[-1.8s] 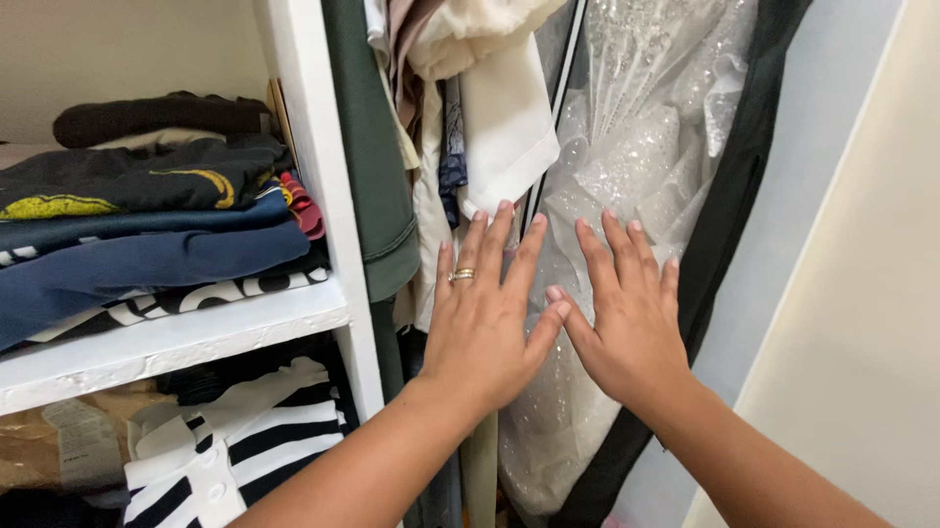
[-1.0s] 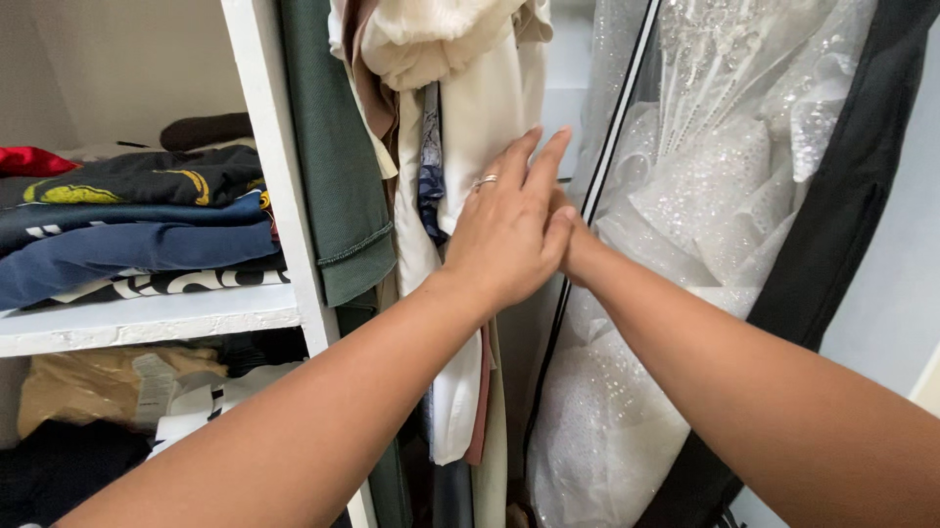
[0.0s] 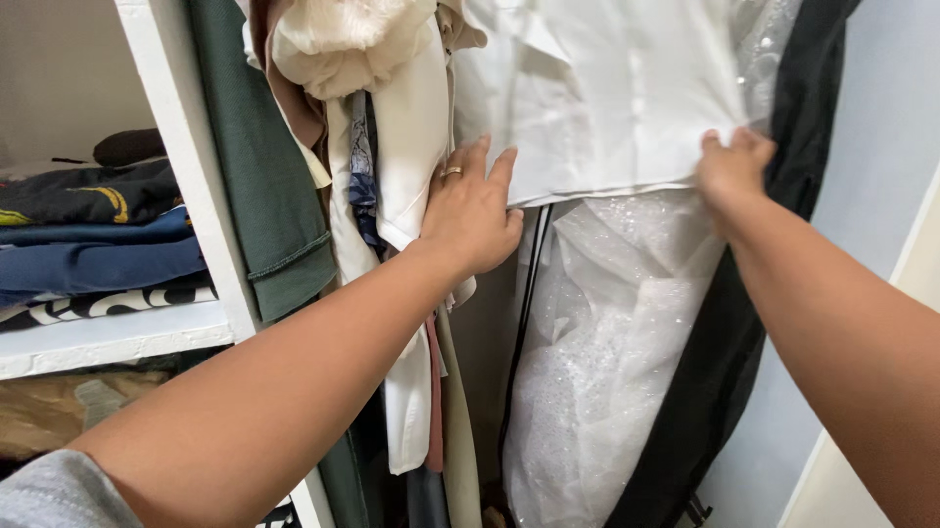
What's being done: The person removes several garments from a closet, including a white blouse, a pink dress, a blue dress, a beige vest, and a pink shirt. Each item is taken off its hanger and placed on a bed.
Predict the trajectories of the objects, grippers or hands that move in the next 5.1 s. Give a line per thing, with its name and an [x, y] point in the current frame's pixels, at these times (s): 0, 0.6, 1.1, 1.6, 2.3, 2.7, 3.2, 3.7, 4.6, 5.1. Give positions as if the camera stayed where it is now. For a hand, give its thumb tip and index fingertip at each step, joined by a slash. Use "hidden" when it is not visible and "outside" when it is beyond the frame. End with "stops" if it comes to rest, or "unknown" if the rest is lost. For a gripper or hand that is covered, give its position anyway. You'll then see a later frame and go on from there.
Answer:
white blouses on black hangers: [602, 103] [601, 111] [587, 106] [564, 99] [586, 103] [596, 80] [579, 107] [553, 129] [527, 96] [563, 85]
left hand: [513, 214]/[507, 146] [520, 213]/[510, 140] [493, 162]/[454, 76] [486, 176]/[459, 93] [515, 197]/[491, 118] [551, 106]/[516, 1] [585, 62]/outside [630, 5]/outside outside [618, 39]/[571, 16]
right hand: [714, 134]/[741, 136] [680, 164]/[709, 153] [643, 180]/[672, 153] [487, 176]/[473, 147] [541, 163]/[550, 156] [587, 109]/[666, 51] [587, 126]/[584, 91] [607, 80]/[603, 84] [638, 0]/[632, 19] [650, 30]/[643, 43]

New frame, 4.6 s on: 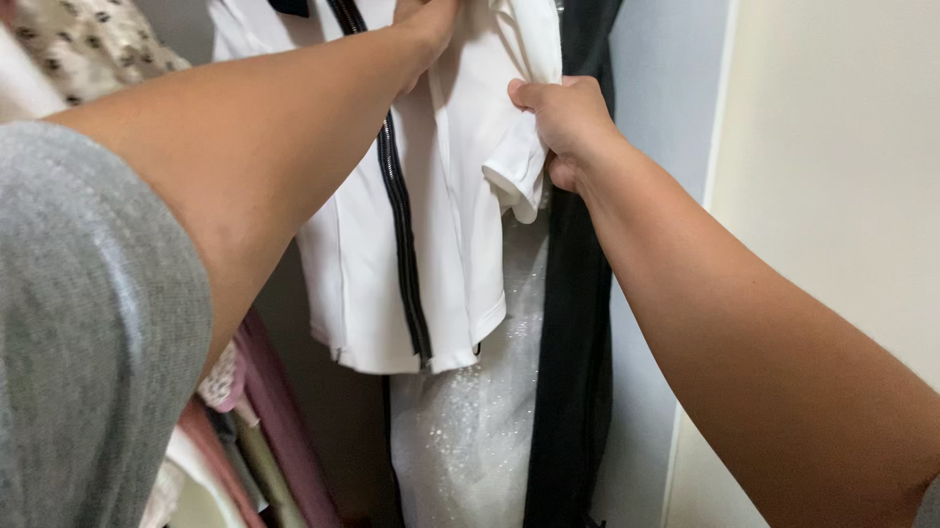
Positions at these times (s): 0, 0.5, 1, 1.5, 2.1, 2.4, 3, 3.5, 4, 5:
white blouses on black hangers: [426, 176] [466, 162] [467, 145] [470, 157] [486, 51] [489, 18] [483, 18] outside [452, 90] [415, 310]
left hand: outside/[440, 10] [519, 113]/[476, 86] [492, 166]/[456, 142] [525, 22]/[462, 2] outside outside outside outside outside [508, 389]/[470, 330]
right hand: [518, 85]/[521, 99] [542, 110]/[540, 121] [567, 108]/[569, 111] [536, 96]/[535, 102] [508, 65]/[521, 74] [488, 90]/[509, 107] [483, 101]/[503, 121] [478, 75]/[498, 85] [503, 106]/[496, 88] [427, 351]/[440, 287]

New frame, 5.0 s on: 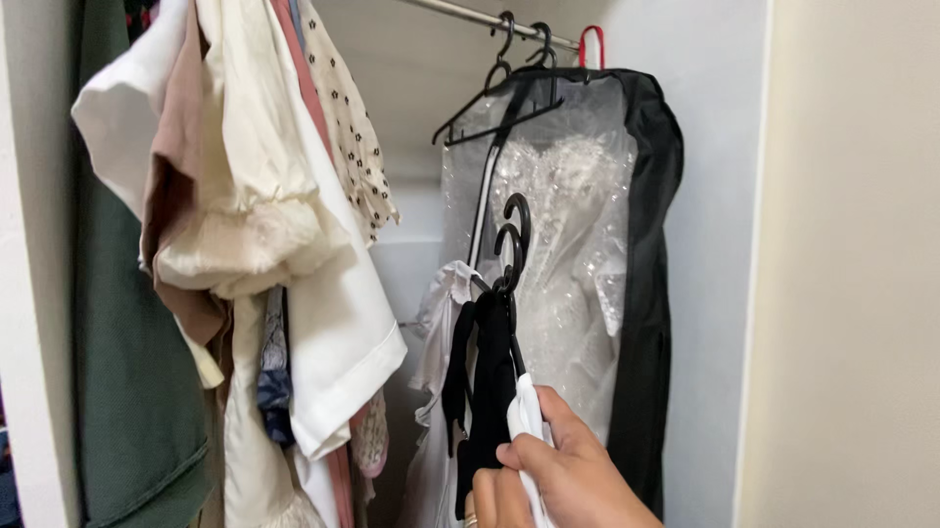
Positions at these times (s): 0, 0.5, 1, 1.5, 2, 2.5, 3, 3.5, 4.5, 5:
white blouses on black hangers: [477, 418] outside outside hidden hidden hidden hidden hidden hidden hidden
left hand: [559, 493]/[517, 439] outside outside unknown
right hand: [508, 444]/[505, 393] outside unknown

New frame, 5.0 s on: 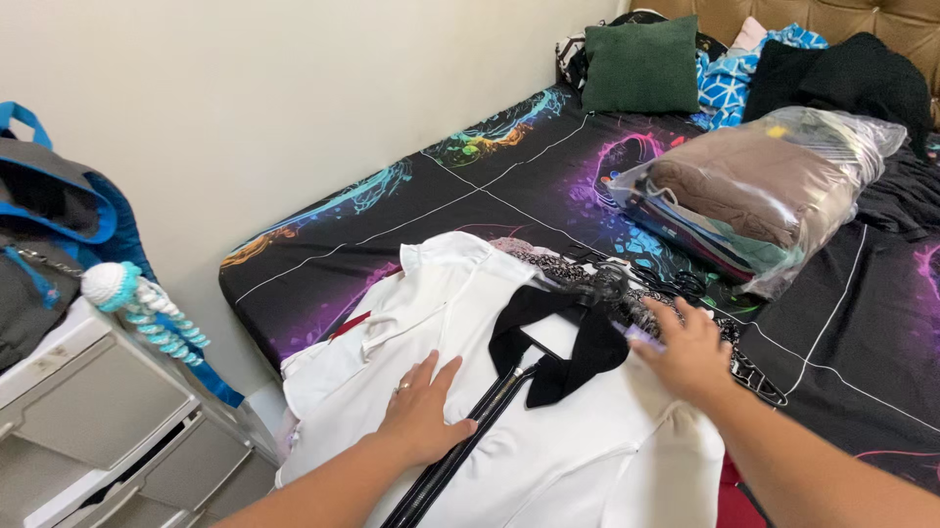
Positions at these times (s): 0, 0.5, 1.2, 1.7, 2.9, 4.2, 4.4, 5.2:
white blouses on black hangers: [507, 425] [486, 407] [486, 407] [486, 407] [486, 407] hidden hidden hidden
left hand: [472, 430]/[455, 358] [471, 453]/[459, 367] [457, 487]/[447, 396] [457, 483]/[448, 392] unknown
right hand: [634, 349]/[646, 302] [584, 379]/[593, 335] [578, 375]/[593, 331] [568, 387]/[583, 337] outside unknown

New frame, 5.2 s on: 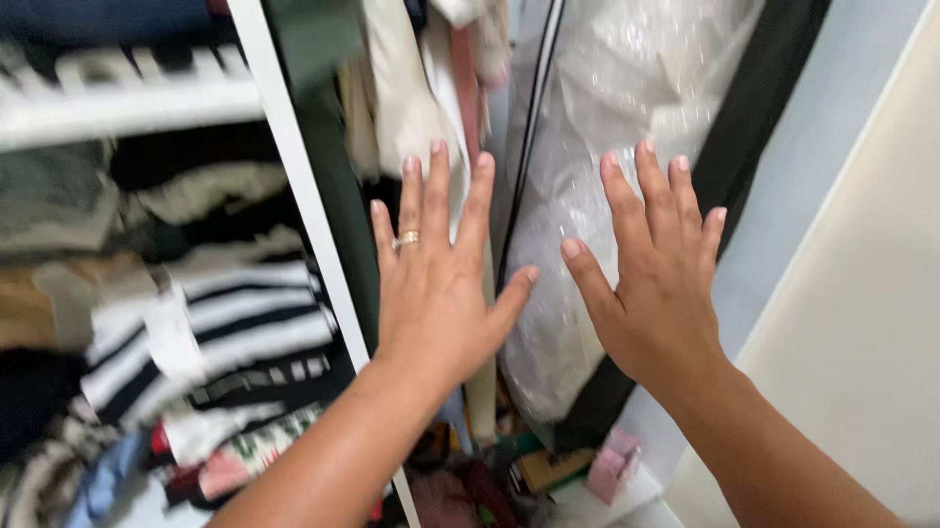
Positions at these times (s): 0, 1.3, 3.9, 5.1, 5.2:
pink dress with lace vest on hanger: hidden [475, 35] [475, 35] outside outside
left hand: [531, 275]/[482, 154] [456, 167]/[435, 37] outside outside outside
right hand: [569, 245]/[610, 162] [593, 91]/[629, 13] outside outside outside

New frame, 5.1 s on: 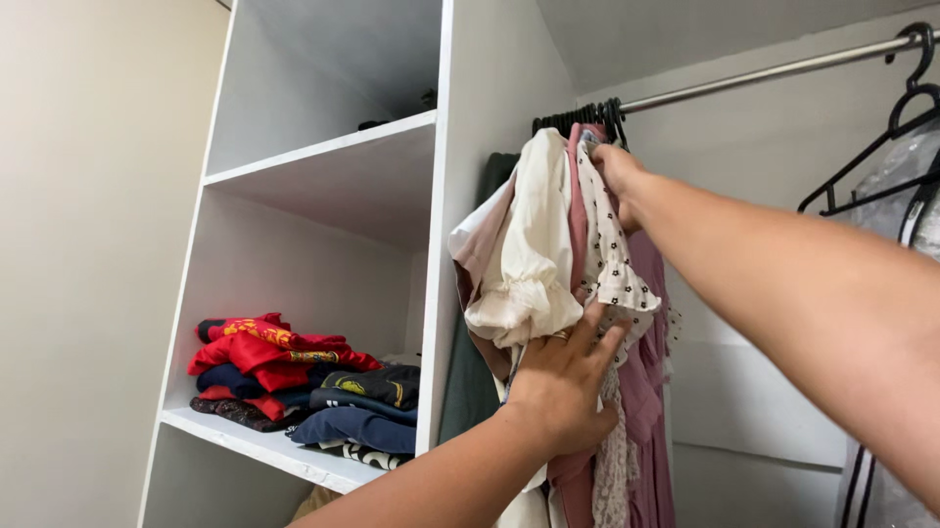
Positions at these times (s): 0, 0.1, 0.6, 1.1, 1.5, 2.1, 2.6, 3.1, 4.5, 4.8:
pink dress with lace vest on hanger: [639, 374] [646, 378] [659, 373] [720, 469] outside hidden hidden hidden hidden hidden
left hand: [613, 414]/[620, 322] [617, 414]/[624, 321] [620, 424]/[632, 333] [669, 500]/[676, 382] outside outside outside unknown
right hand: [589, 155]/[559, 176] [589, 156]/[565, 181] [666, 157]/[669, 157] [758, 284]/[764, 281] outside unknown

